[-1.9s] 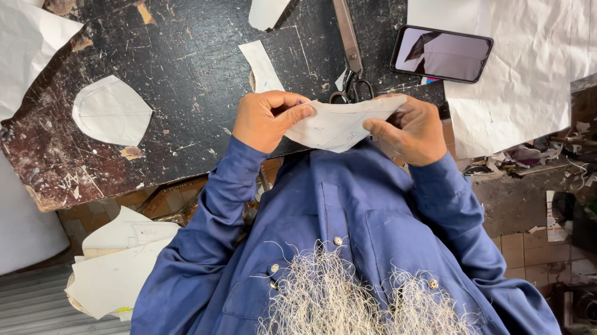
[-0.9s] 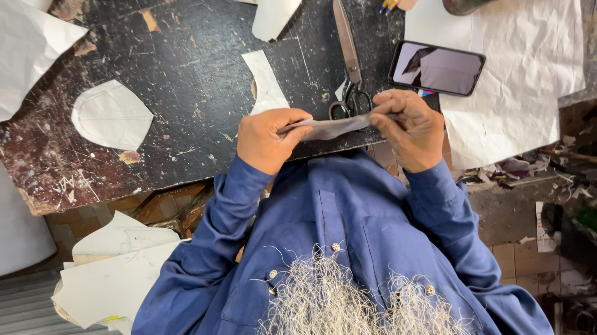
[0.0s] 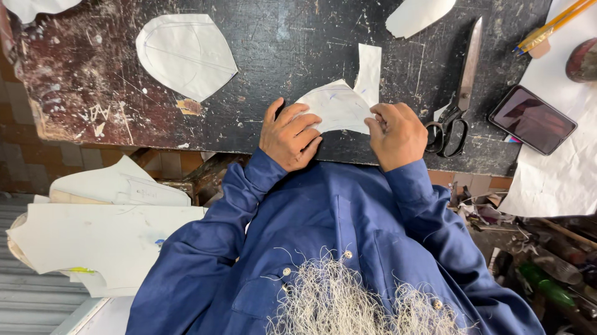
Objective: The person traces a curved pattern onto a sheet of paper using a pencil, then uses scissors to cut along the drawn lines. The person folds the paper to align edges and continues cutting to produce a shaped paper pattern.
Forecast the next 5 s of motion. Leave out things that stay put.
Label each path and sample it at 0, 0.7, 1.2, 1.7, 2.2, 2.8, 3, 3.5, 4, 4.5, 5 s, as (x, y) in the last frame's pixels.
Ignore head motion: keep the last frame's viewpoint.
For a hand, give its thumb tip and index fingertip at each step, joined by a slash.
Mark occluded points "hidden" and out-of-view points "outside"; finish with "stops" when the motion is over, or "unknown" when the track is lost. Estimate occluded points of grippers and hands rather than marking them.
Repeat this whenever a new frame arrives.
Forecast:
left hand: (318, 140)/(314, 135) (316, 137)/(316, 124) (318, 133)/(317, 126) (319, 134)/(317, 126) (319, 134)/(318, 126) (321, 134)/(319, 128) (322, 133)/(320, 127) (317, 131)/(315, 126) (324, 131)/(346, 112) (301, 148)/(318, 119) (314, 174)/(323, 122)
right hand: (368, 121)/(374, 112) (376, 127)/(381, 117) (383, 130)/(396, 124) (377, 132)/(388, 121) (368, 130)/(377, 115) (371, 122)/(382, 113) (371, 123)/(383, 115) (371, 121)/(385, 114) (371, 126)/(356, 101) (376, 131)/(363, 100) (357, 164)/(372, 114)

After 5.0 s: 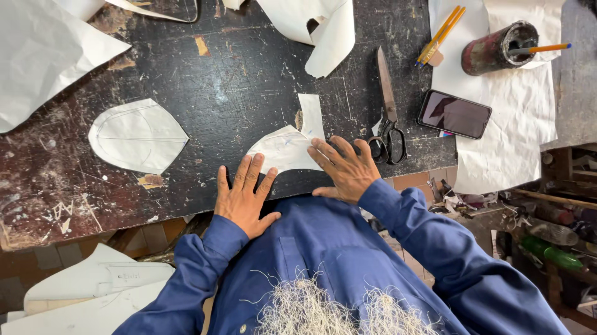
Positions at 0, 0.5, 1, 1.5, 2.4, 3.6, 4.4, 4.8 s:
pair of yellow pens: (441, 35) (441, 35) (459, 20) (349, 180) (315, 186) (349, 194) (342, 196) (343, 197)
left hand: (278, 214)/(272, 166) (280, 194)/(274, 167) (271, 164)/(272, 161) (271, 170)/(276, 153) (274, 175)/(275, 152) stops
right hand: (314, 195)/(313, 149) (409, 97)/(413, 106) (435, 30)/(448, 8) (322, 175)/(323, 166) (290, 177)/(291, 164) (326, 179)/(322, 173) (318, 184)/(321, 170) (319, 183)/(321, 172)

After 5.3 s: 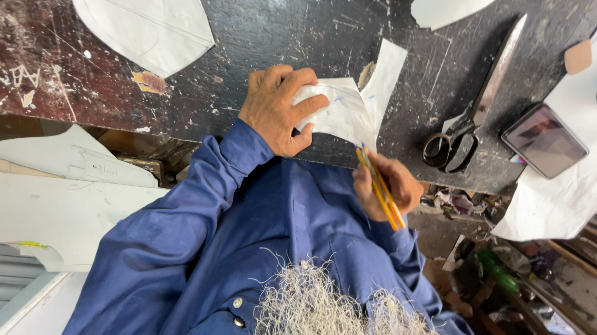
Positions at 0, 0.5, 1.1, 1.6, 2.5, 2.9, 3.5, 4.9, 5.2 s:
pair of yellow pens: (381, 188) (372, 158) (373, 157) (376, 158) (372, 145) (369, 135) (366, 134) (363, 126) (364, 127)
right hand: (366, 162)/(373, 151) (355, 144)/(361, 131) (354, 142)/(362, 128) (359, 140)/(362, 124) (353, 130)/(357, 118) (349, 121)/(354, 107) (348, 121)/(353, 106) (344, 112)/(349, 99) (346, 113)/(350, 102)

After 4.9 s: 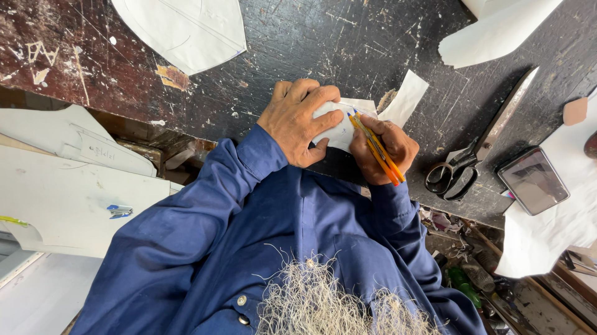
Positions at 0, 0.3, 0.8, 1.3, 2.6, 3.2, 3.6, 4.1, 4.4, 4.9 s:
curved white paper pattern with blue marks: (345, 125) (345, 123) (341, 121) (352, 126) (353, 122) (351, 123) (351, 140) (365, 123) (385, 140) (388, 160)
pair of yellow pens: (377, 148) (378, 150) (376, 140) (452, 101) (452, 82) stops
left hand: (321, 142)/(337, 116) (321, 143)/(336, 115) (326, 122)/(335, 113) (327, 121)/(335, 113) (323, 90)/(337, 80) (330, 95)/(333, 88) (334, 167)/(334, 160) (336, 135)/(332, 113) (363, 151)/(369, 116) (374, 155)/(392, 147)
right hand: (358, 131)/(365, 120) (361, 133)/(366, 123) (357, 119)/(366, 105) (431, 95)/(466, 64) (506, 164)/(509, 155) (473, 167)/(475, 158) (460, 161)/(464, 150) (462, 143)/(469, 122) (421, 152)/(423, 121) (476, 132)/(510, 83)

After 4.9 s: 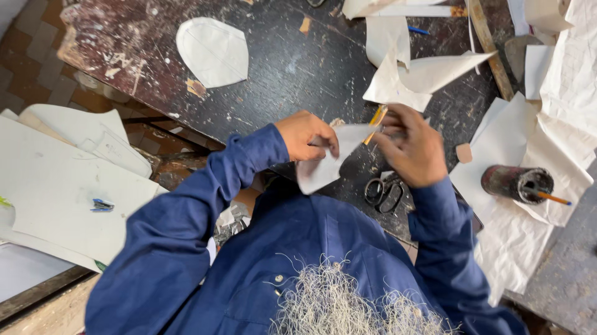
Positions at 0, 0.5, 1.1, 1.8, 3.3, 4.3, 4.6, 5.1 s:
curved white paper pattern with blue marks: (328, 158) (321, 111) (337, 140) (335, 148) (352, 69) (374, 73) stops
large black-handled scissors: (390, 184) (403, 171) (405, 166) (405, 166) (390, 193) (378, 164) stops
left hand: (320, 155)/(333, 153) (304, 124)/(309, 95) (317, 141)/(325, 121) (318, 151)/(325, 136) (332, 93)/(332, 54) (356, 105)/(361, 55) stops
right hand: (379, 139)/(393, 110) (378, 192)/(398, 194) (373, 161)/(360, 164) (352, 170)/(352, 171) (393, 221)/(380, 221) (370, 197)/(372, 193) (370, 195)/(371, 192) (368, 191)/(372, 191)

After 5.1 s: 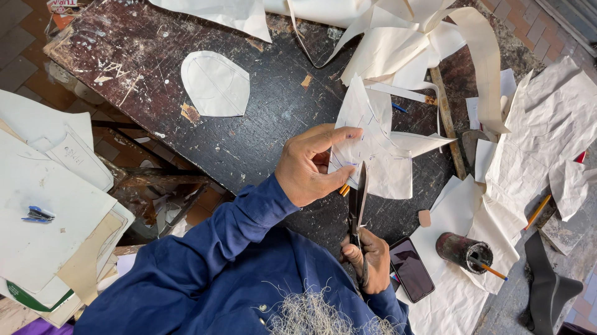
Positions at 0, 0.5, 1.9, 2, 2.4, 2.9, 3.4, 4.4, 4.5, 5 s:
curved white paper pattern with blue marks: (371, 147) (372, 148) (372, 153) (373, 155) (377, 155) (377, 152) (370, 165) (366, 173) (364, 173) (361, 169)
left hand: (351, 170)/(359, 133) (352, 170)/(362, 134) (353, 177)/(363, 150) (353, 177)/(363, 150) (358, 182)/(368, 154) (363, 176)/(375, 151) (364, 182)/(372, 162) (362, 186)/(370, 164) (361, 185)/(368, 163) (359, 182)/(366, 160)
right hand: (344, 248)/(345, 247) (344, 245)/(346, 250) (343, 247)/(345, 252) (343, 247)/(345, 253) (347, 242)/(347, 247) (346, 243)/(347, 248) (351, 243)/(347, 243) (350, 236)/(345, 239) (350, 236)/(345, 238) (345, 232)/(342, 238)

